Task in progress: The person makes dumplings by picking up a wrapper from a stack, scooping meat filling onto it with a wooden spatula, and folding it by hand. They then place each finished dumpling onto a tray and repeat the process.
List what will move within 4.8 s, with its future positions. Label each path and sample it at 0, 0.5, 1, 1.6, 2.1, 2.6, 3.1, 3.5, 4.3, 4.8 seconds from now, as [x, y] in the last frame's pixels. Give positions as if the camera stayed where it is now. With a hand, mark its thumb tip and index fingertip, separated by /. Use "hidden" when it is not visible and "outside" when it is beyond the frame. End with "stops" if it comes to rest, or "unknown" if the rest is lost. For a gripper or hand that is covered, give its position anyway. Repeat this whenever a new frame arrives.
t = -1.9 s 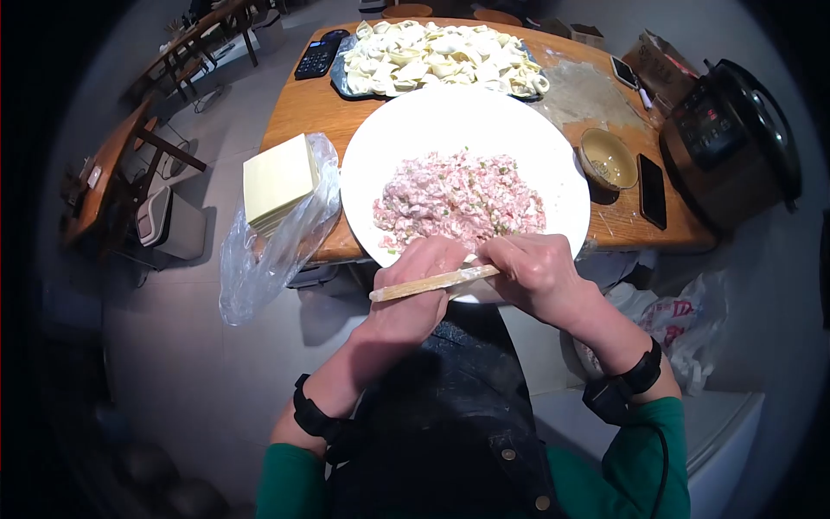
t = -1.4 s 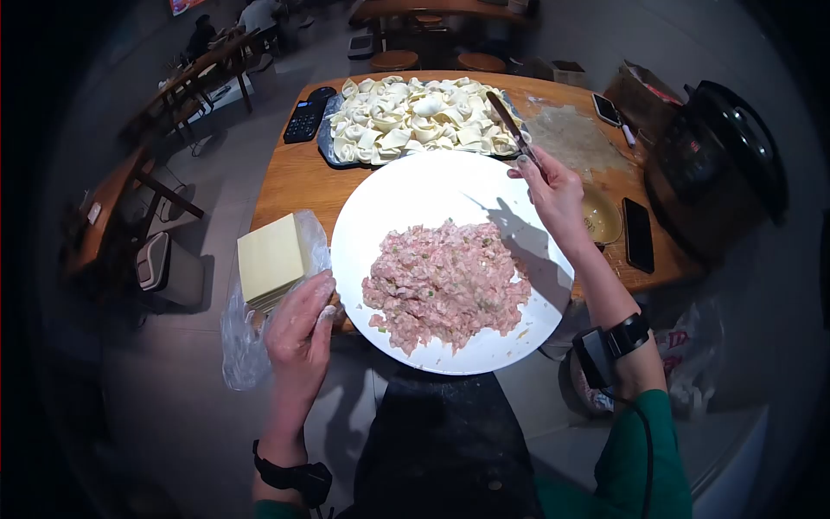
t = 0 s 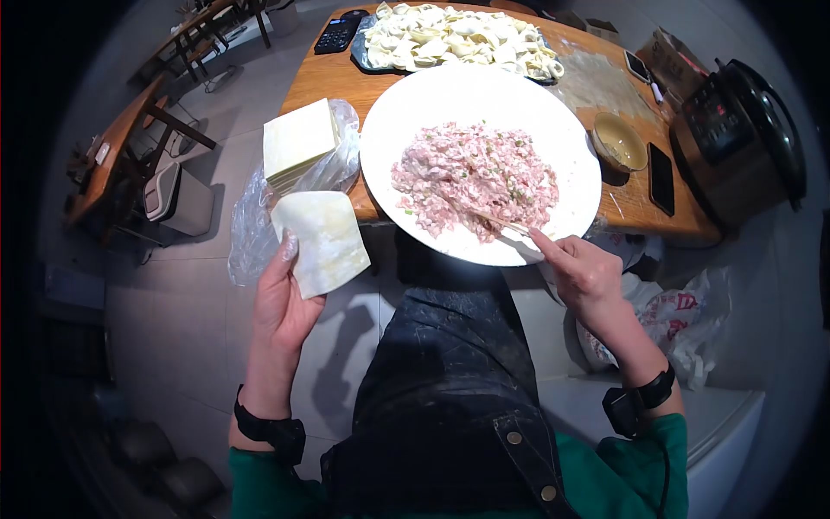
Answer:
wooden spatula: [508, 226] [505, 244] [502, 242] [476, 287] [476, 259] [496, 257] [622, 144] [502, 196] [453, 248] [551, 61]
square dumpling wrapper: [322, 241] [419, 288] [426, 288] [434, 286] [420, 247] [432, 234] [443, 238] [449, 238] [484, 234] hidden
left hand: [270, 235]/[302, 213] [391, 272]/[416, 270] unknown
right hand: [560, 261]/[537, 235] [557, 272]/[530, 248] [556, 274]/[530, 249] [535, 321]/[506, 294] [516, 283]/[482, 251] [525, 274]/[513, 249] [639, 166]/[634, 164] [526, 240]/[529, 236] [505, 228]/[512, 226] [565, 99]/[559, 86]

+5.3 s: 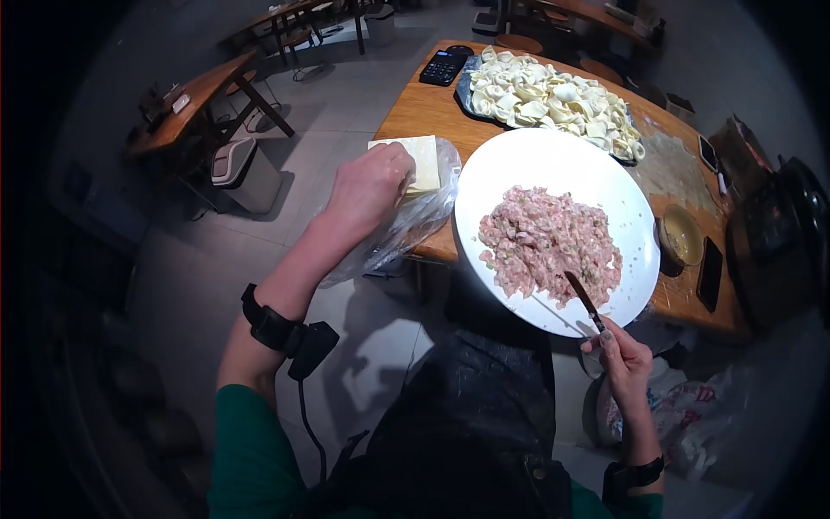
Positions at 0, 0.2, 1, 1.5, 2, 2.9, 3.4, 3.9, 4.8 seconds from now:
wooden spatula: [585, 301] [577, 314] [581, 316] [582, 308] [535, 341] [525, 335] [569, 323] [658, 257] [587, 294]
square dumpling wrapper: [415, 163] [398, 143] [450, 343] [511, 345] [511, 348] [500, 323] [502, 289] [482, 277] [517, 297]
left hand: [404, 175]/[408, 167] [376, 142]/[383, 138] [433, 317]/[453, 317] [501, 321]/[526, 318] [496, 323]/[524, 318] [473, 304]/[508, 301] [456, 270]/[506, 237] [475, 250]/[483, 231] [512, 274]/[530, 254]
right hand: [606, 336]/[599, 314] [604, 348]/[599, 324] [613, 350]/[601, 325] [613, 348]/[603, 324] [578, 385]/[563, 359] [566, 367]/[557, 336] [567, 339]/[550, 317] [668, 301]/[672, 280] [569, 325]/[571, 318]

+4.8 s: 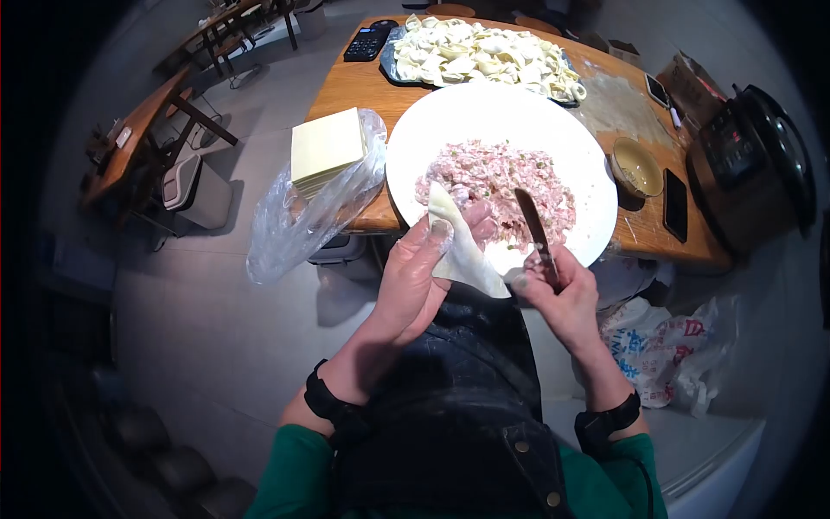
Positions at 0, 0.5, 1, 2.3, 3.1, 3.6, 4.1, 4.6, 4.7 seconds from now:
wooden spatula: [537, 236] [480, 266] [576, 95] [556, 253] [535, 270] [516, 307] [547, 202] [529, 190] [526, 204]
square dumpling wrapper: [462, 252] [486, 248] [574, 115] hidden hidden hidden hidden hidden hidden
square dumpling wrapper: [326, 144] [326, 144] [326, 144] [274, 143] [452, 311] [447, 302] [449, 233] [429, 218] [425, 219]
left hand: [445, 225]/[464, 203] [476, 251]/[479, 226] [433, 222]/[448, 186] [230, 147]/[257, 132] [431, 294]/[455, 291] [422, 283]/[458, 274] [412, 215]/[448, 200] [395, 201]/[430, 183] [391, 202]/[426, 184]
right hand: [523, 272]/[525, 264] [517, 253]/[516, 226] [594, 111]/[595, 115] [596, 295]/[583, 269] [573, 302]/[556, 279] [556, 345]/[541, 322] [585, 233]/[575, 207] [570, 226]/[559, 204] [570, 231]/[559, 212]

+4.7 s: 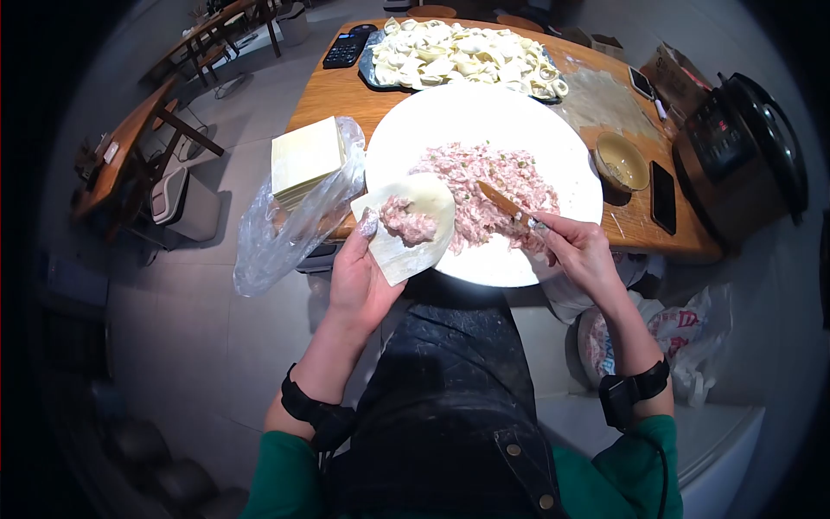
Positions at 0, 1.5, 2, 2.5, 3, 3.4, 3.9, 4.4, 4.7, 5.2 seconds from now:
wooden spatula: [507, 205] [630, 174] [502, 200] [516, 208] [463, 90] [507, 126] [565, 252] [548, 246] [549, 246] [536, 255]
square dumpling wrapper: [406, 226] [432, 234] [441, 245] [441, 240] [444, 126] hidden hidden hidden hidden hidden
square dumpling wrapper: [306, 154] [306, 154] [306, 154] [306, 154] [306, 154] [309, 149] [279, 170] [381, 310] [422, 317] [463, 314]
left hand: [369, 211]/[404, 191] [410, 209]/[421, 189] [434, 224]/[443, 203] [408, 220]/[422, 198] [385, 209]/[393, 168] [304, 175]/[304, 170] [229, 175]/[257, 154] [355, 296]/[378, 280] [398, 296]/[422, 297] [446, 291]/[473, 284]
right hand: [553, 230]/[541, 212] [651, 191]/[647, 185] [527, 242]/[522, 244] [478, 245]/[476, 223] [469, 129]/[479, 127] [534, 163]/[526, 145] [602, 290]/[589, 266] [590, 279]/[574, 254] [588, 283]/[572, 262] [586, 296]/[568, 270]

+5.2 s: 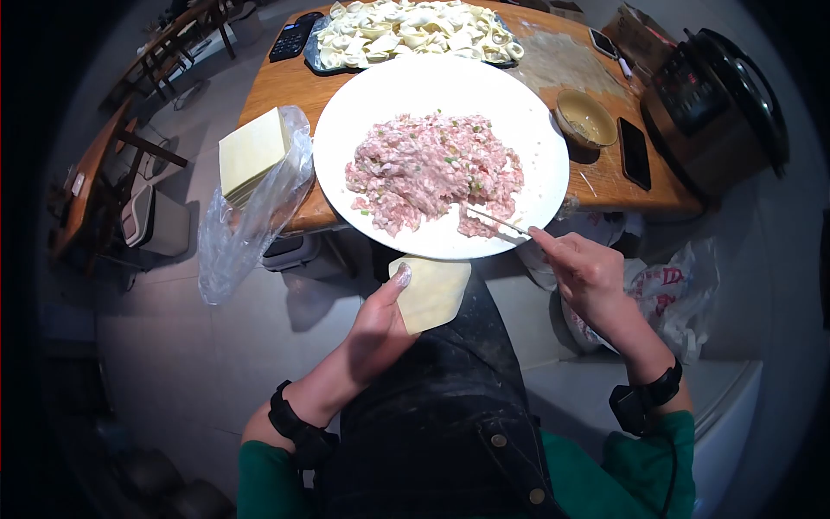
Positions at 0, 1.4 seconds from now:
wooden spatula: [499, 221] [448, 255]
square dumpling wrapper: [431, 292] [381, 248]
left hand: [406, 270]/[436, 259] [307, 224]/[366, 184]
right hand: [559, 260]/[535, 234] [487, 275]/[440, 248]

